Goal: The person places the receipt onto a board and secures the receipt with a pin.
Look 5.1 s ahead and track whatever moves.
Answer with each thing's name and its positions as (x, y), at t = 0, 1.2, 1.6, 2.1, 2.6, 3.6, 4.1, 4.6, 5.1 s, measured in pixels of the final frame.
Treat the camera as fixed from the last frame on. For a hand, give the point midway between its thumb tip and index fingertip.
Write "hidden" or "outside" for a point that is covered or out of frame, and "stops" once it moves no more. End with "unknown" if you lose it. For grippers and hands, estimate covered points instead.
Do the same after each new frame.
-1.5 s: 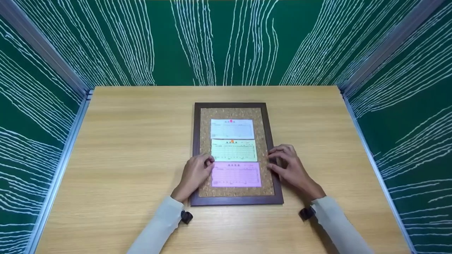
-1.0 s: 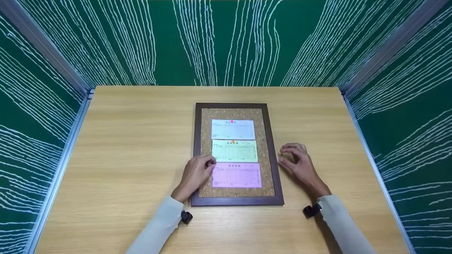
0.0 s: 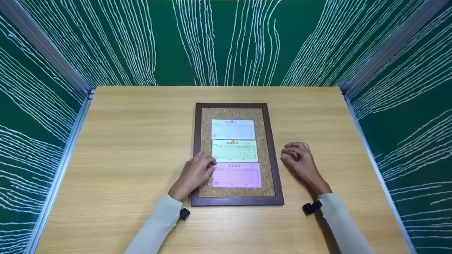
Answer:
small green push pin: (282, 154) (282, 154) (282, 154) (282, 154) (282, 154) (284, 153) (280, 155) (269, 155) (263, 155)
left hand: (224, 164) (224, 171) stops
right hand: (291, 153) (291, 153) (291, 153) (290, 153) (290, 153) (293, 153) (290, 154) (279, 154) (271, 154)

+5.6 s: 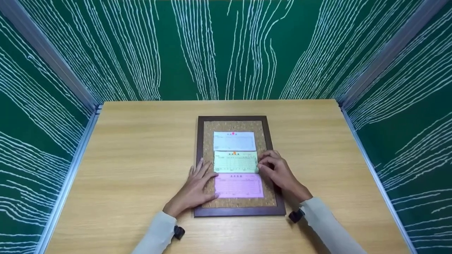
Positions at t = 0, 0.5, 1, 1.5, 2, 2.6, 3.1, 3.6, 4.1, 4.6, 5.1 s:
small green push pin: (258, 165) (251, 169) (247, 171) (244, 172) (239, 174) stops
right hand: (267, 164) (259, 168) (255, 169) (252, 170) (249, 172) stops

